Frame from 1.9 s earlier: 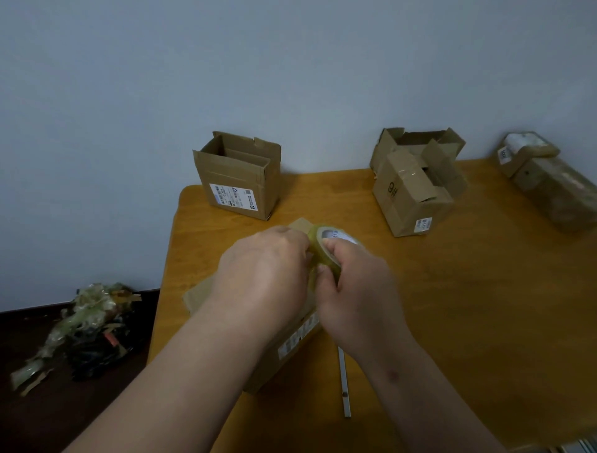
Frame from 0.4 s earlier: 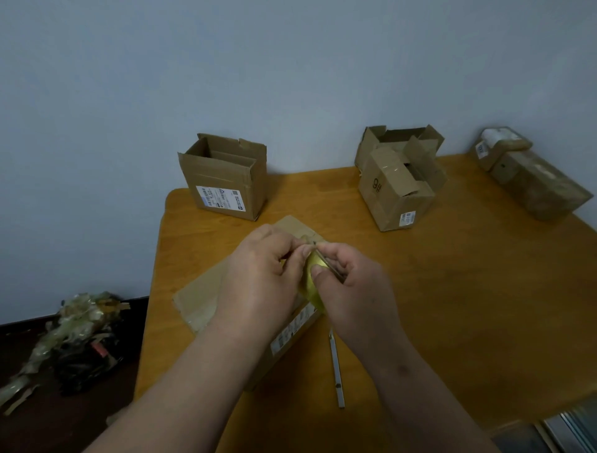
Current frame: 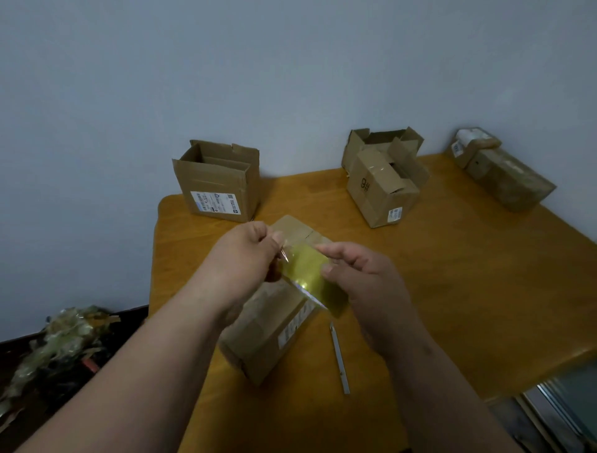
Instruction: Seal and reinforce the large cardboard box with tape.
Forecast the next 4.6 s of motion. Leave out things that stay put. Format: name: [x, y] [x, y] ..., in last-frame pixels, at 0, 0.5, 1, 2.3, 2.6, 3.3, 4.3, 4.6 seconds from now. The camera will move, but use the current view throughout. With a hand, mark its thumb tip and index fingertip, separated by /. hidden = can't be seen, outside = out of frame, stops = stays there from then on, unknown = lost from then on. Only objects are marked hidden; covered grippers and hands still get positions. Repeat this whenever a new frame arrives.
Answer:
large cardboard box: [272, 301] [277, 311] [270, 292] [270, 292] [270, 292] [265, 289] [252, 282] [256, 289]
roll of yellowish clear tape: [315, 278] [333, 302] [374, 298] hidden [383, 320] stops
left hand: [279, 231]/[282, 253] [306, 263]/[298, 278] [364, 269]/[357, 247] [259, 295]/[241, 267] [258, 301]/[239, 264] [188, 285]/[211, 299] [144, 253]/[183, 279] [192, 276]/[173, 274]
right hand: [320, 264]/[308, 250] [347, 307]/[329, 287] [403, 291]/[394, 276] [264, 284]/[252, 259] [294, 265]/[290, 239] [305, 249]/[311, 260] [339, 225]/[308, 246] [299, 246]/[307, 241]

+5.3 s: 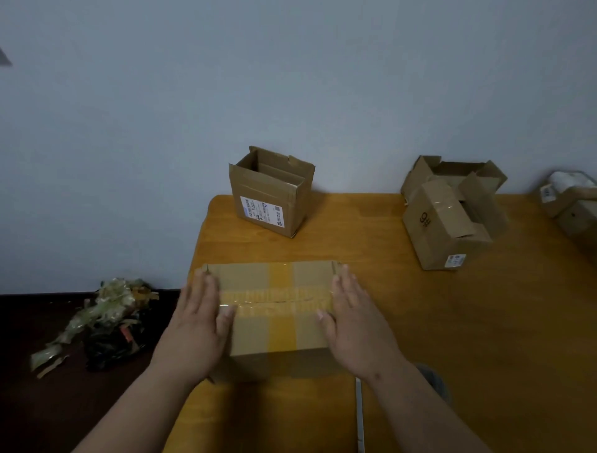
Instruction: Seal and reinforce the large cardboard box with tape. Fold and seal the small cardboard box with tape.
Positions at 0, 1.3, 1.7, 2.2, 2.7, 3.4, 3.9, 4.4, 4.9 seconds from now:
large cardboard box: [276, 319] [275, 336] [322, 301] [507, 319] [545, 342] [527, 260] [527, 207] [531, 202] [531, 202]
left hand: [232, 301]/[212, 272] [216, 309]/[219, 337] [257, 294]/[227, 277] [487, 330]/[461, 305] [565, 330]/[524, 341] [588, 258]/[554, 256] [577, 205]/[558, 189] [579, 215]/[567, 208] [455, 236]/[447, 228]
right hand: [317, 307]/[336, 272] [339, 308]/[339, 300] [436, 274]/[429, 266] outside outside outside [596, 215]/outside [568, 225]/[566, 215] [494, 234]/[483, 237]

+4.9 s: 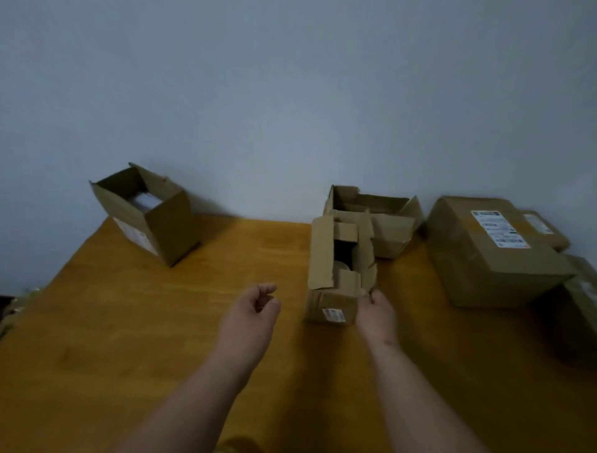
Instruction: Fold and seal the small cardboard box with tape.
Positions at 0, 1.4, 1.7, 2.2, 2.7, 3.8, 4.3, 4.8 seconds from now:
small cardboard box with black logo: [340, 269] [34, 401] outside [30, 411] [33, 408] outside outside outside
left hand: [276, 295]/[276, 282] outside outside outside outside/[14, 349] outside outside outside
right hand: [363, 291]/[359, 291] [69, 368]/[97, 344] [11, 387]/[68, 335] [46, 387]/[84, 341] [47, 386]/[63, 354] [15, 409]/[45, 355] [37, 386]/[52, 360] [31, 387]/[64, 356]

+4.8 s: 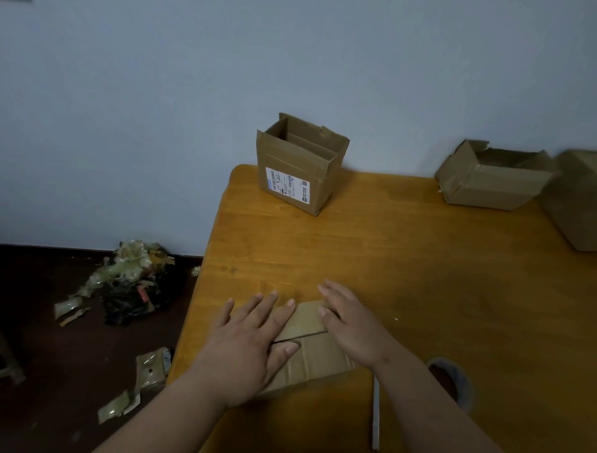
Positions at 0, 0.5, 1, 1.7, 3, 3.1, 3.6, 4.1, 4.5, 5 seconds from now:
roll of yellowish clear tape: [450, 384] [450, 384] [450, 384] [454, 379] [388, 298] [378, 314] [370, 303] [404, 310] [388, 309] [405, 301]
small cardboard box with black logo: [298, 349] [293, 350] [301, 331] [300, 308] [302, 316] stops
left hand: [294, 340]/[295, 293] [297, 340]/[283, 295] [311, 367]/[292, 283] [370, 336]/[364, 285] [353, 273]/[354, 286] [349, 265]/[346, 279] [339, 239]/[334, 257] [325, 308]/[328, 298] [308, 286]/[315, 282] [298, 229]/[298, 198]
right hand: [319, 303]/[315, 282] [304, 315]/[311, 281] [346, 300]/[352, 280] [432, 386]/[426, 383] [357, 317]/[380, 328] [352, 327]/[359, 299] [396, 286]/[348, 277] [464, 296]/[404, 257] [449, 279]/[391, 270] [397, 288]/[411, 306]

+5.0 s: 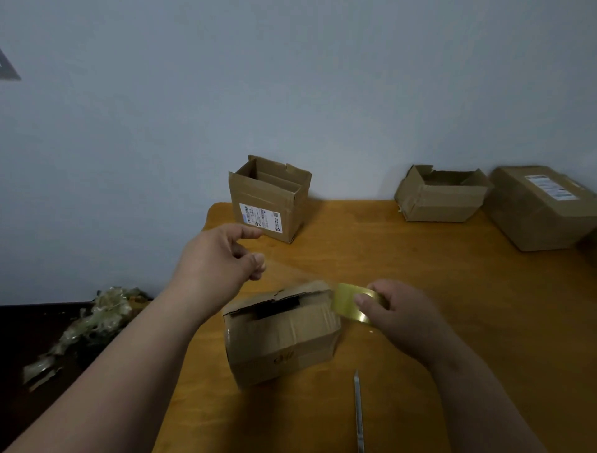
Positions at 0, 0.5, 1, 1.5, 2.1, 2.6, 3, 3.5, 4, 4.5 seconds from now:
roll of yellowish clear tape: [359, 304] [376, 315] [388, 316] [396, 314] [405, 315] [404, 327] [386, 338] stops
slim metal utility knife: [358, 413] [358, 413] [358, 413] [358, 413] [358, 413] [358, 413] [359, 403] [382, 394] [363, 376] [356, 376]
strip of clear tape: [297, 276] [321, 281] [334, 285] hidden hidden hidden [336, 368] [330, 379] [326, 385] [337, 379]
left hand: [262, 251]/[261, 226] [298, 248]/[303, 246] [315, 251]/[321, 258] [326, 289]/[331, 292] [337, 308]/[344, 312] [322, 352]/[329, 355] [311, 365]/[317, 371] [296, 380]/[301, 391] [301, 389]/[305, 398] [322, 388]/[328, 395]
right hand: [354, 294]/[368, 310] [376, 302]/[377, 316] [384, 316]/[374, 297] [378, 328]/[369, 320] [375, 336]/[378, 336] [382, 347]/[373, 326] [344, 401]/[360, 397] [381, 405]/[383, 410] [370, 378]/[367, 377] [365, 381]/[364, 383]

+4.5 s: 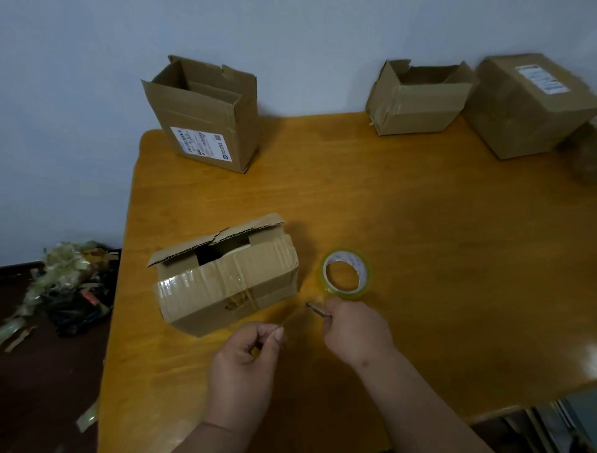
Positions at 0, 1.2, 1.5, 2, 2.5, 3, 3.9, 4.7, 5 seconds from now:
roll of yellowish clear tape: [344, 273] [344, 273] [344, 273] [319, 278] stops
slim metal utility knife: [319, 311] [327, 321] [312, 318] [319, 325] [335, 312] [305, 320] [311, 319] [309, 360] [309, 360]
strip of clear tape: [295, 319] [284, 323] [295, 320] [273, 330] [268, 333] [264, 339] [234, 332] [252, 343] [216, 313]
left hand: [279, 331]/[284, 338] [252, 321]/[256, 332] [283, 332]/[285, 344] [245, 319]/[253, 331] [233, 349]/[242, 358] [239, 352]/[247, 362] [205, 338]/[209, 345] [245, 334]/[244, 344] [212, 319]/[196, 321]
right hand: [329, 314]/[328, 317] [340, 321]/[346, 330] [326, 317]/[325, 320] [337, 325]/[331, 323] [352, 314]/[351, 320] [321, 316]/[318, 318] [326, 315]/[323, 321] [301, 320]/[298, 312] [271, 328]/[256, 316]

